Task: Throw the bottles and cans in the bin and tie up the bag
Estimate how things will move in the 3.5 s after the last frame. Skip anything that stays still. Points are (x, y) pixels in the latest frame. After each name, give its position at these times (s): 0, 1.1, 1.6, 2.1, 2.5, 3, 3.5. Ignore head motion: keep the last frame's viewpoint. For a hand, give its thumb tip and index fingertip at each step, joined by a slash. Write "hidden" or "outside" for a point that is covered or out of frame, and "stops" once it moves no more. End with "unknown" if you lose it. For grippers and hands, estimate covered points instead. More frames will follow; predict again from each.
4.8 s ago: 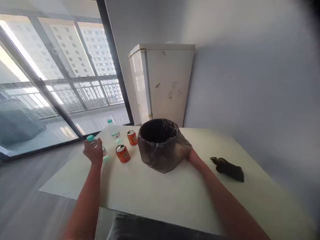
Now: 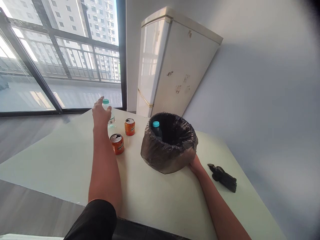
clear plastic bottle with teal cap: (110, 115) (121, 79) (162, 123) (167, 138) stops
left hand: (111, 108)/(105, 97) (96, 82)/(85, 72) (163, 108)/(159, 101) (152, 109)/(152, 108) (134, 122)/(132, 110) (134, 129)/(136, 119) (132, 125)/(135, 118)

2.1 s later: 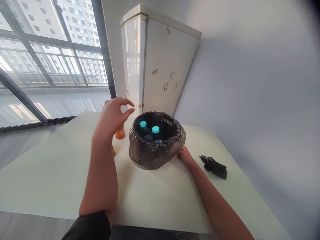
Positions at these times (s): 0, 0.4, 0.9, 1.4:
left hand: (135, 110)/(135, 110) (122, 125)/(119, 113) (123, 133)/(125, 122) (121, 129)/(123, 121)

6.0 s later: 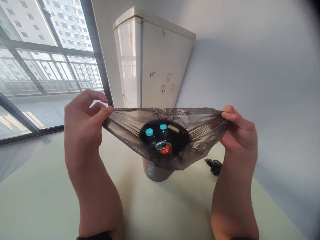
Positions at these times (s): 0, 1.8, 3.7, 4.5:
black plastic trash bag: (165, 141) (170, 134) (179, 150) (180, 144)
left hand: (114, 111)/(106, 106) (136, 143)/(150, 123) (192, 133)/(192, 138) (179, 119)/(176, 121)
right hand: (224, 116)/(234, 121) (209, 133)/(212, 118) unknown

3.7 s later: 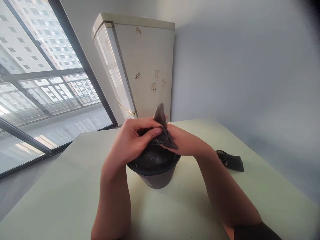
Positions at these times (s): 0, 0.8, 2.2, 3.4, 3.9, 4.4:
black plastic trash bag: (155, 152) (157, 145) (155, 143) (158, 147) stops
left hand: (166, 131)/(169, 136) (154, 118)/(153, 121) (138, 119)/(140, 116) (123, 119)/(126, 117) (159, 127)/(163, 120) (157, 121)/(151, 103)

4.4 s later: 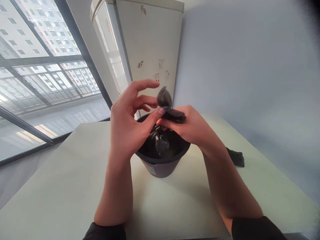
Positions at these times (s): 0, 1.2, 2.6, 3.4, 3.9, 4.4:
black plastic trash bag: (162, 139) hidden (214, 157) stops
black plastic trash bag: (237, 158) (237, 158) (237, 161) (219, 128) (177, 105) (188, 126)
left hand: (164, 109)/(159, 88) (127, 98)/(135, 99) (131, 102)/(136, 103) (179, 124)/(175, 110) (138, 86)/(138, 110) (176, 120)/(169, 114)

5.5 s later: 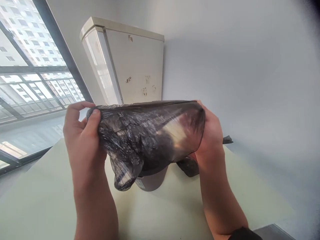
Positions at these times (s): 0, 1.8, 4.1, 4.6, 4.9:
black plastic trash bag: (145, 137) (141, 140) (150, 156) (143, 167) (146, 162)
left hand: (104, 114)/(95, 108) (86, 124)/(84, 115) (117, 162)/(121, 147) (120, 176)/(124, 174) (120, 179)/(122, 177)

